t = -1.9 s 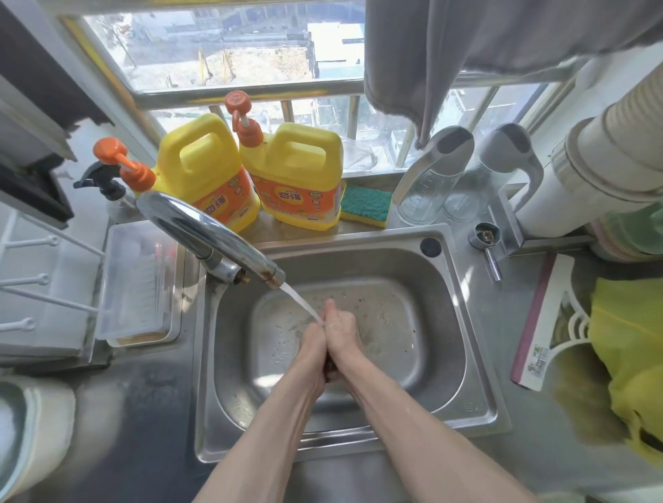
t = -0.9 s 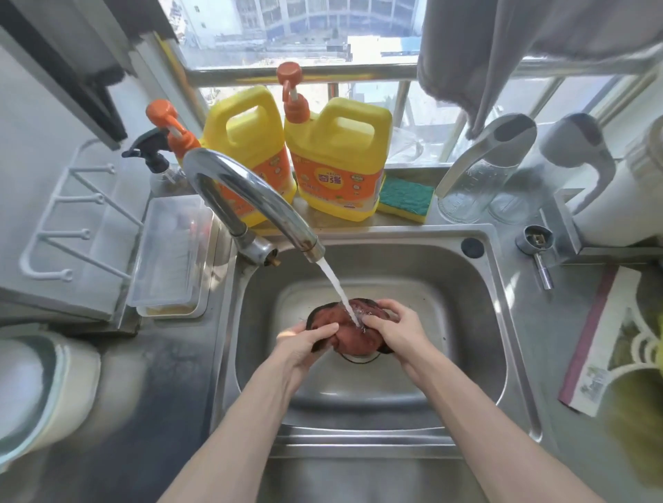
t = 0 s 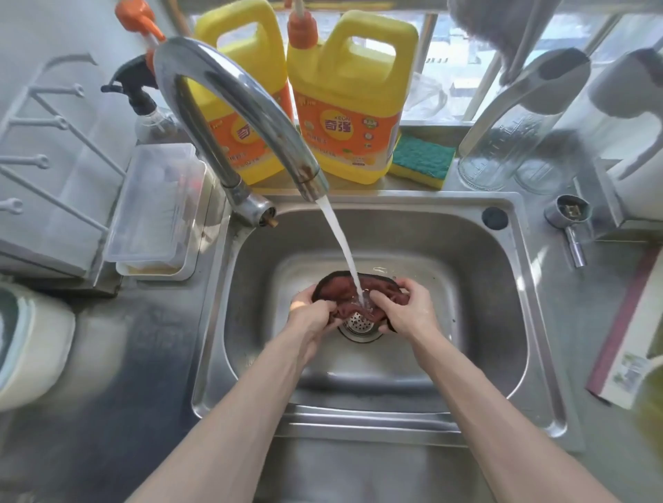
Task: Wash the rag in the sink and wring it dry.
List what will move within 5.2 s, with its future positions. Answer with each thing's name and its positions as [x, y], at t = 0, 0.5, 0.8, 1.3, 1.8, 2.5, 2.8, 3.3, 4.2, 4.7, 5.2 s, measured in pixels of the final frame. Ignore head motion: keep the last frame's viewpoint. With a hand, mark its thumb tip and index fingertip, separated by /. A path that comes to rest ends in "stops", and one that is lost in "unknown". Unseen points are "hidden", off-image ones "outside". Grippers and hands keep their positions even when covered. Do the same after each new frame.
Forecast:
reddish-brown rag with dark trim: [357, 297] [359, 309] [359, 306] [359, 322] [359, 340] [354, 299] [383, 301] [388, 297] [346, 286] [351, 298] [354, 299]
left hand: [334, 314]/[339, 288] [339, 304]/[344, 286] [327, 321]/[347, 293] [368, 286]/[384, 290] [359, 297]/[375, 302] [328, 292]/[323, 282] [341, 285]/[353, 285] [341, 275]/[354, 293] [326, 301]/[336, 262] [317, 290]/[337, 274] [342, 282]/[352, 281]
right hand: [370, 294]/[383, 286] [374, 293]/[363, 309] [384, 304]/[382, 303] [352, 278]/[356, 294] [361, 275]/[350, 306] [380, 305]/[382, 291] [409, 289]/[402, 279] [428, 280]/[424, 275] [345, 298]/[355, 269] [371, 281]/[378, 288] [354, 296]/[353, 285]

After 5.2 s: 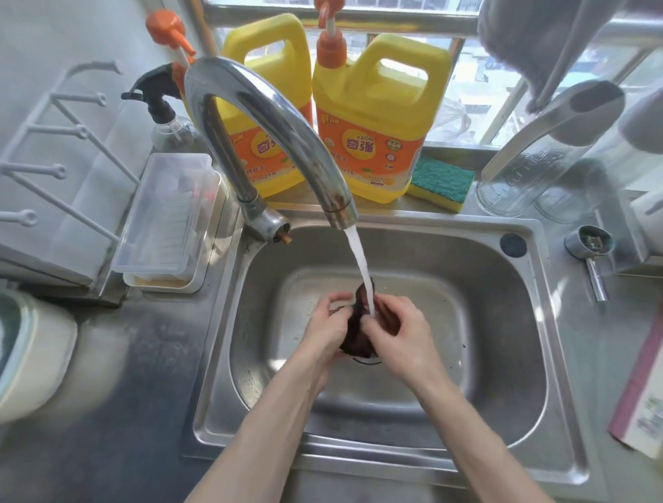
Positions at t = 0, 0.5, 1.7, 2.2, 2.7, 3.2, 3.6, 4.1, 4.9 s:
reddish-brown rag with dark trim: [366, 322] [354, 316] [367, 318] [384, 318] [373, 326] [332, 319] [353, 318] [403, 328] [345, 318]
left hand: [354, 303]/[365, 303] [367, 309]/[395, 315] [339, 329]/[353, 303] [393, 321]/[378, 299] [350, 318]/[360, 306] [314, 294]/[323, 287] [319, 304]/[336, 295] [362, 300]/[374, 305] [349, 297]/[369, 301]
right hand: [366, 318]/[365, 307] [353, 310]/[358, 318] [392, 318]/[387, 302] [407, 305]/[395, 306] [406, 298]/[397, 307] [346, 307]/[343, 304] [386, 300]/[377, 296] [441, 293]/[438, 315] [333, 323]/[340, 332]

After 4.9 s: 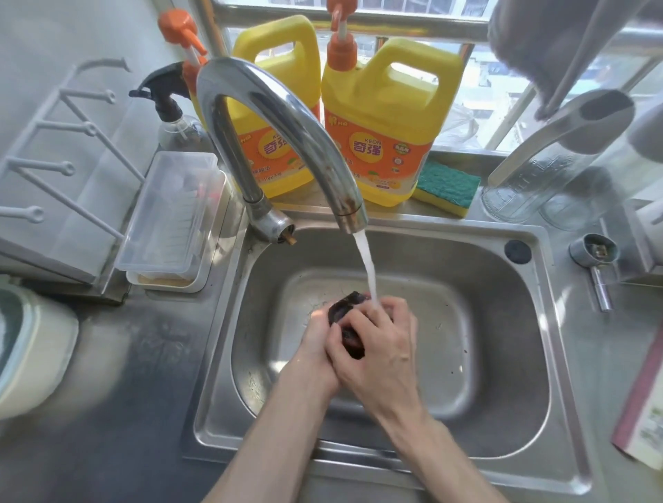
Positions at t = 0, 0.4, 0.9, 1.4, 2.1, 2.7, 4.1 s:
reddish-brown rag with dark trim: [348, 322] [360, 333] [373, 345] [375, 324] [375, 330] [345, 338] [349, 321]
left hand: [353, 300]/[373, 305] [370, 303]/[392, 312] [352, 308]/[370, 331] [348, 310]/[351, 304] [333, 293]/[351, 303] [328, 304]/[351, 307] [324, 329]/[321, 308]
right hand: [336, 326]/[344, 336] [360, 295]/[357, 313] [373, 302]/[357, 319] [408, 318]/[399, 303] [415, 300]/[403, 302] [356, 300]/[353, 305] [378, 321]/[371, 308]

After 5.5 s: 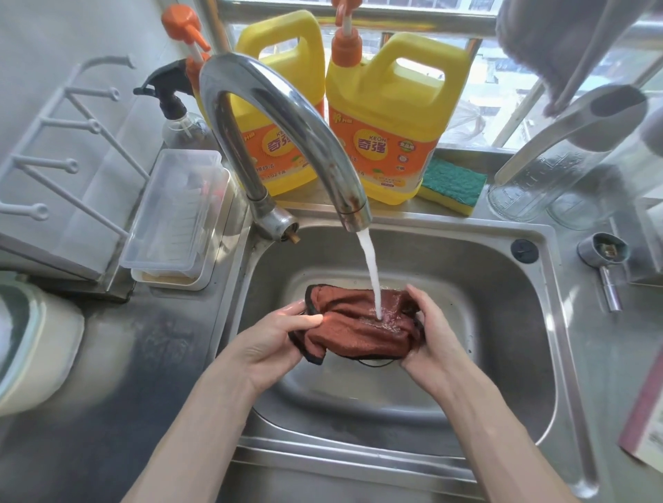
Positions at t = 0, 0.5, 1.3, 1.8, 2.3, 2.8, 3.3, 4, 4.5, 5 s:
reddish-brown rag with dark trim: [360, 324] [367, 319] [382, 318] [407, 329] [348, 332] [361, 349] [373, 366] [404, 315] [413, 325] [342, 323]
left hand: [324, 324]/[338, 304] [337, 319]/[349, 299] [347, 301]/[354, 280] [368, 315]/[377, 302] [324, 304]/[342, 306] [371, 300]/[392, 308] [359, 320]/[386, 332] [356, 314]/[355, 297] [362, 308]/[367, 300] [311, 305]/[330, 286]
right hand: [394, 292]/[378, 297] [392, 308]/[376, 292] [405, 317]/[408, 302] [445, 312]/[438, 310] [373, 293]/[356, 306] [359, 296]/[362, 316] [371, 299]/[355, 323] [436, 299]/[438, 298] [457, 293]/[452, 291] [390, 302]/[376, 308]

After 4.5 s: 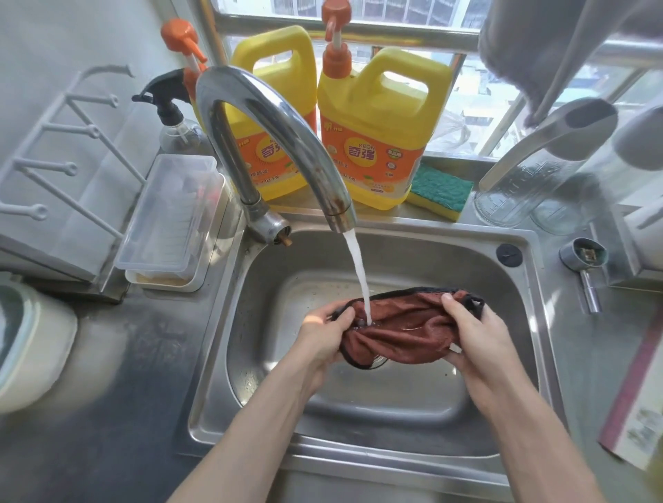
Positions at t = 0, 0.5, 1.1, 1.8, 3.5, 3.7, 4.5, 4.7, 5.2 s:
reddish-brown rag with dark trim: [402, 327] [333, 324] [352, 324] [361, 318] [366, 308] [364, 316] [382, 324] [388, 327] [407, 308]
left hand: [353, 310]/[357, 302] [302, 306]/[321, 288] [312, 324]/[329, 280] [305, 258]/[303, 262] [374, 258]/[386, 288] [350, 276]/[388, 293] [375, 253]/[371, 209] [381, 301]/[403, 321] [388, 357]/[410, 302]
right hand: [443, 295]/[439, 293] [380, 303]/[366, 309] [386, 309]/[378, 311] [357, 296]/[359, 290] [361, 283]/[354, 277] [356, 289]/[350, 292] [395, 264]/[387, 309] [400, 265]/[396, 300] [447, 296]/[432, 248]

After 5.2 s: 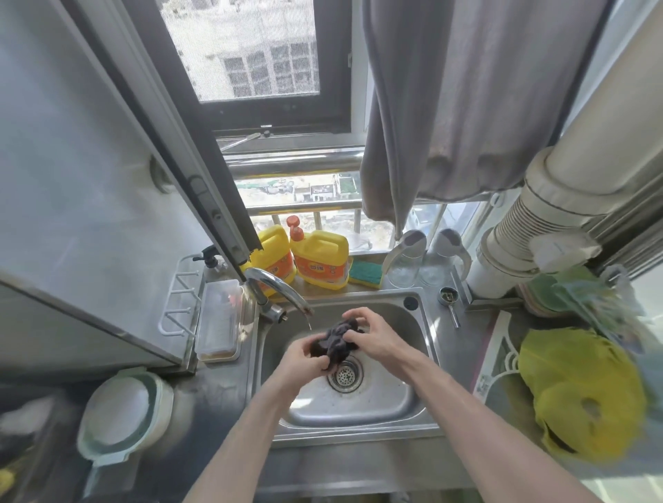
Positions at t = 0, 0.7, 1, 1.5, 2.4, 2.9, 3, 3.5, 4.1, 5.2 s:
reddish-brown rag with dark trim: [336, 343] [329, 340] [330, 337] [332, 362] hidden hidden hidden [343, 346] hidden [344, 332]
left hand: [331, 363]/[339, 341] [355, 348]/[355, 344] [307, 296]/[342, 323] [332, 310]/[345, 321] [340, 322]/[350, 336] [343, 313]/[357, 332] [339, 313]/[351, 329] [331, 309]/[352, 342] [335, 318]/[356, 341] [346, 301]/[351, 311]
right hand: [347, 336]/[342, 318] [363, 341]/[316, 306] [329, 356]/[313, 297] [319, 325]/[332, 330] [334, 308]/[349, 326] [345, 307]/[360, 338] [345, 309]/[360, 343] [341, 304]/[352, 330] [332, 310]/[354, 336] [346, 310]/[351, 301]

